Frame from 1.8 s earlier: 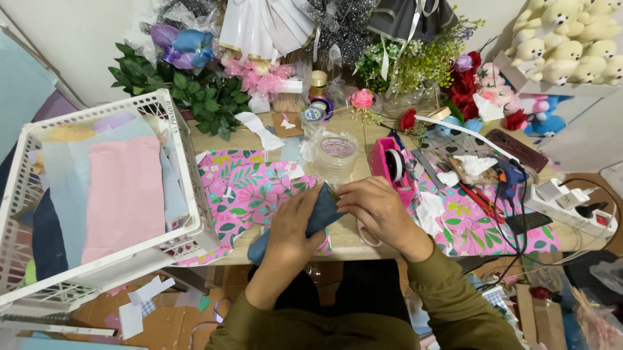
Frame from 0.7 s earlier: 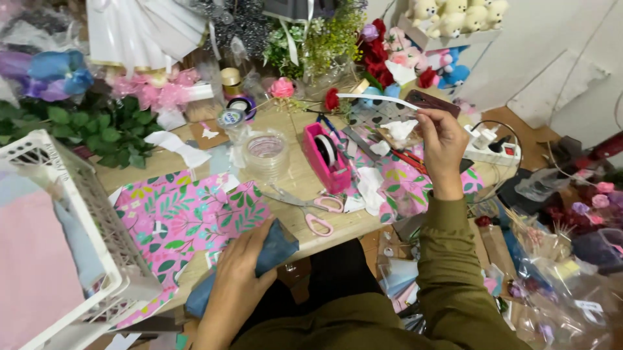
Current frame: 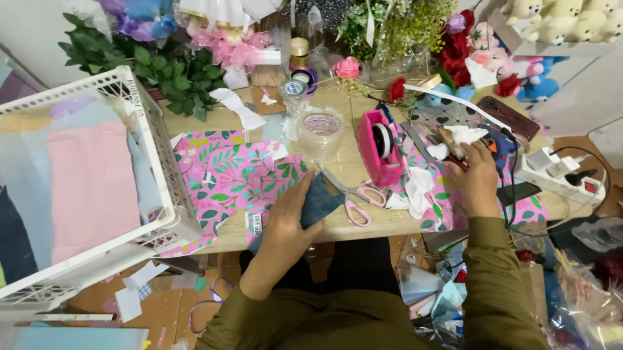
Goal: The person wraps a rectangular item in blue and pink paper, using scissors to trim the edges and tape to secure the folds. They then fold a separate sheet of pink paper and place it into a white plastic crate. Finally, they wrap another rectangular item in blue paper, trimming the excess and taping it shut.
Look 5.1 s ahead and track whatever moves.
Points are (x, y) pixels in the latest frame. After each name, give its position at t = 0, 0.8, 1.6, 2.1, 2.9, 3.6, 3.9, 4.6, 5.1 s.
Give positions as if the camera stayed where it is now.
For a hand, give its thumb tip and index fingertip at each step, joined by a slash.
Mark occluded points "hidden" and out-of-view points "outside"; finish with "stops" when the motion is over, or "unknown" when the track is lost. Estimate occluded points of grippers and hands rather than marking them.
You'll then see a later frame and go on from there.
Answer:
blue wrapping paper bundle with gold trim: (306, 212) (303, 226) (308, 233) (309, 241) (337, 253) (330, 239) (302, 239) (283, 206) (307, 200)
left hand: (324, 220)/(313, 171) (322, 237)/(320, 193) (322, 246)/(321, 204) (326, 258)/(329, 212) (339, 272)/(339, 227) (342, 254)/(340, 212) (329, 248)/(331, 216) (335, 214)/(344, 207) (353, 213)/(345, 216)
right hand: (447, 161)/(461, 144) (342, 213)/(333, 198) (346, 226)/(337, 211) (348, 232)/(344, 223) (356, 245)/(351, 235) (374, 212)/(374, 210) (366, 208)/(364, 209) (365, 202)/(363, 202) (364, 201)/(361, 198)

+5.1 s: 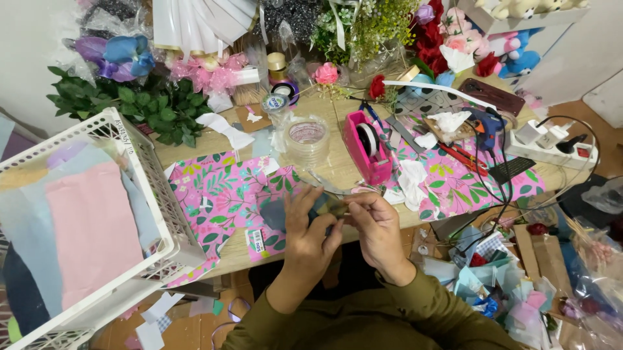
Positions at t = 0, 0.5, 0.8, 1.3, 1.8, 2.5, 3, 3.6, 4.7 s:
blue wrapping paper bundle with gold trim: (297, 211) (322, 213) (325, 217) (319, 215) (301, 213) (299, 210) (304, 211) (305, 219) (310, 217)
left hand: (343, 217)/(334, 221) (336, 219)/(326, 222) (337, 223)/(330, 225) (323, 209)/(317, 213) (266, 220)/(261, 227) (237, 209)/(235, 215) (237, 207)/(237, 212) (289, 211)/(235, 196) (295, 215)/(277, 193)
right hand: (353, 203)/(350, 200) (349, 206)/(346, 206) (351, 203)/(346, 204) (337, 184)/(334, 185) (406, 140)/(405, 137) (431, 154)/(434, 132) (335, 223)/(325, 195) (345, 213)/(345, 198) (332, 221)/(334, 199)

